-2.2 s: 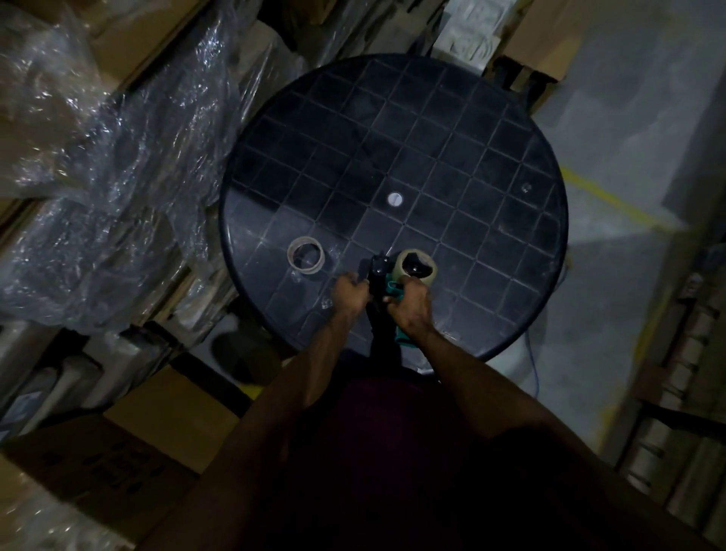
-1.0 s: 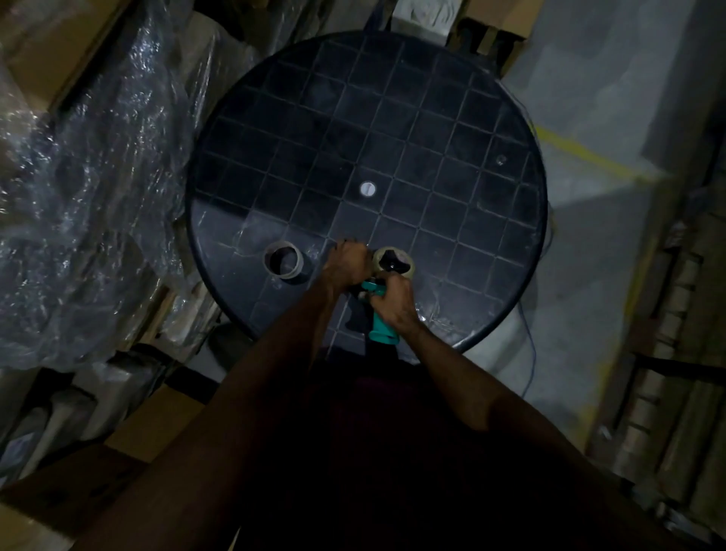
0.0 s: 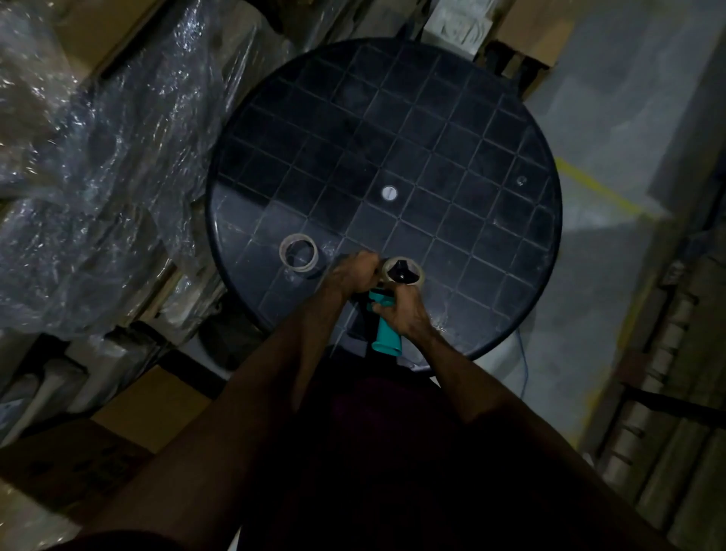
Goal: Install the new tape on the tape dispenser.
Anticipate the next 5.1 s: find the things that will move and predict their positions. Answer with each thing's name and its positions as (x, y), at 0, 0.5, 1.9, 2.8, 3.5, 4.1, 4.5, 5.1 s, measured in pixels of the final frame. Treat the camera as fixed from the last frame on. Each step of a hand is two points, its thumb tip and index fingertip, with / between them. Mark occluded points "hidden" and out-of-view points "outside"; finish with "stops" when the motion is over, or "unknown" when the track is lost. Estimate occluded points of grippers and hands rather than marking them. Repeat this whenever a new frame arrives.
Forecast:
left hand: (380, 276)/(375, 273) (373, 273)/(373, 264) (379, 277)/(376, 266) (389, 271)/(382, 272) (373, 282)/(370, 281) (360, 284)/(355, 284) (356, 286)/(349, 284) (367, 279)/(359, 286)

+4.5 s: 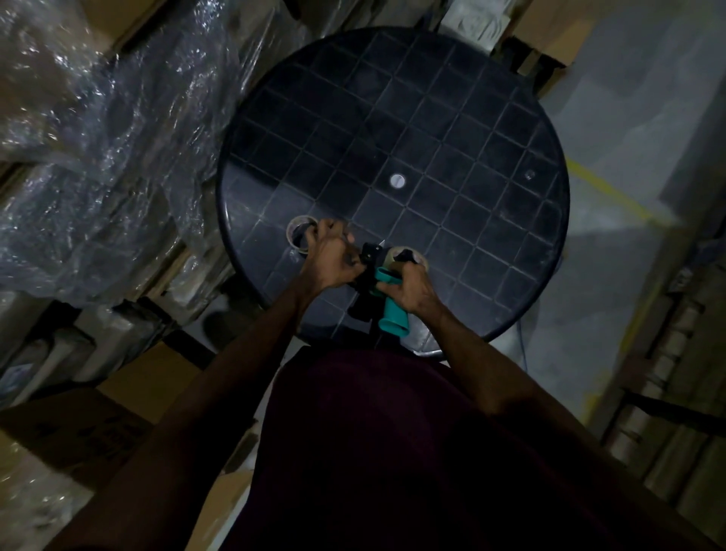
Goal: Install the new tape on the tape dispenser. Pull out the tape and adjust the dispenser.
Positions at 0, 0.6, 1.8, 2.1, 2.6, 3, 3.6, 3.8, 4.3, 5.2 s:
teal tape dispenser with tape roll: (388, 279) (386, 282) (384, 290) (384, 288) (383, 290) (383, 291) (380, 290) (390, 290) (398, 253) (402, 227)
left hand: (360, 266)/(353, 265) (371, 261)/(363, 267) (351, 259)/(355, 252) (366, 263)/(367, 261) (359, 258)/(355, 265) (353, 256)/(349, 267) (351, 256)/(345, 266) (361, 258)/(367, 256) (421, 276)/(416, 286) (396, 289)/(383, 267)
right hand: (378, 286)/(385, 278) (380, 284)/(386, 279) (380, 286)/(384, 283) (377, 280)/(386, 283) (377, 287)/(387, 286) (379, 287)/(384, 288) (376, 287)/(382, 288) (390, 284)/(395, 291) (407, 252)/(395, 258) (443, 242)/(429, 255)

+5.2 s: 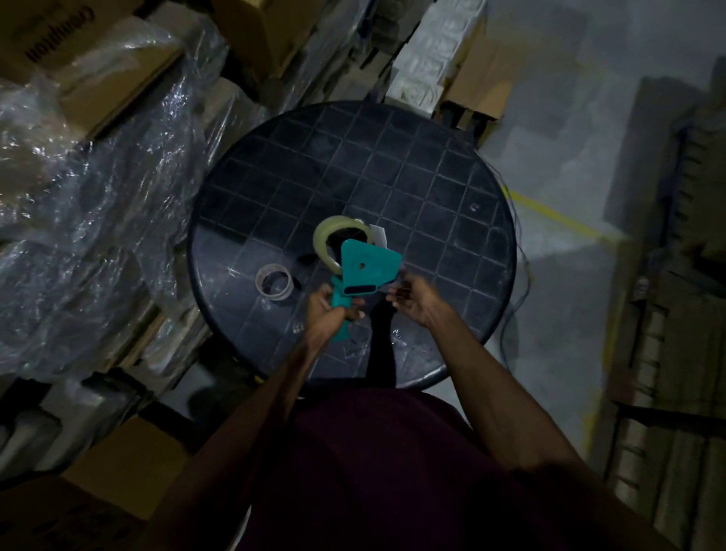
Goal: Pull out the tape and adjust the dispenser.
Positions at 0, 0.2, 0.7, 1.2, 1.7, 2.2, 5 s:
teal tape dispenser with tape roll: (358, 261) (376, 275) (394, 296) (402, 300) (397, 302) (373, 308) hidden
left hand: (360, 319)/(345, 301) (362, 325)/(343, 306) (376, 328)/(368, 318) (380, 322)/(376, 318) (374, 321)/(371, 318) (345, 322)/(341, 313) unknown
right hand: (399, 271)/(389, 285) (406, 289)/(407, 291) (415, 311)/(412, 305) (432, 316)/(426, 310) (426, 314)/(425, 309) (410, 301)/(426, 309) unknown

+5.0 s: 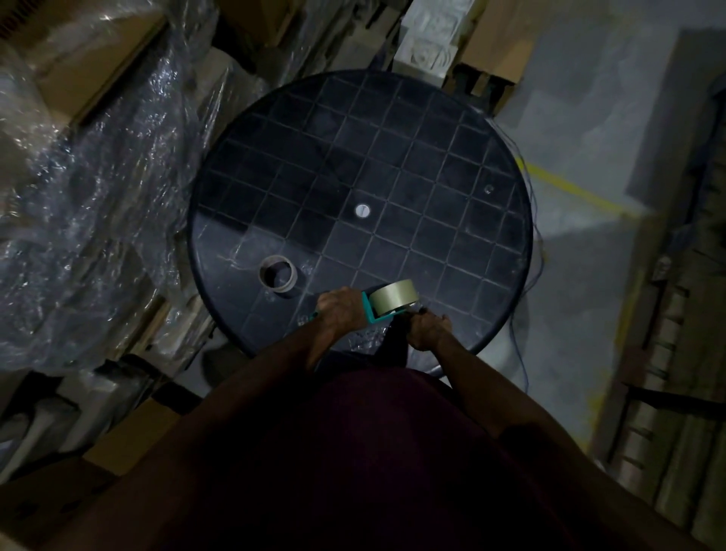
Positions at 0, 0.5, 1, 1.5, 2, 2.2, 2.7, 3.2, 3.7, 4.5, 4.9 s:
teal tape dispenser with tape roll: hidden hidden (330, 286) (328, 261) (354, 270) (359, 274) (360, 273) (354, 274) (358, 279) (353, 269) (362, 273)

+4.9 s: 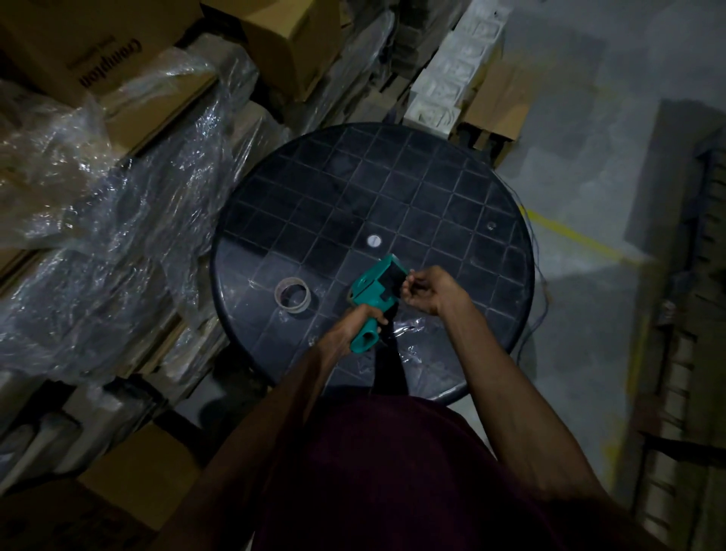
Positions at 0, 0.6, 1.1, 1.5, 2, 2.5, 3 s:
teal tape dispenser with tape roll: (374, 291) (364, 290) (362, 300) (360, 298) (369, 296) (373, 290) (369, 289)
left hand: (383, 324)/(382, 321) (370, 321)/(370, 322) (370, 325)/(372, 329) (373, 322)/(380, 329) stops
right hand: (414, 283)/(410, 277) (418, 260)/(419, 267) (372, 298)/(368, 315) (369, 308)/(377, 302) (375, 311)/(381, 300) (378, 306)/(373, 291) (382, 303)/(374, 289)

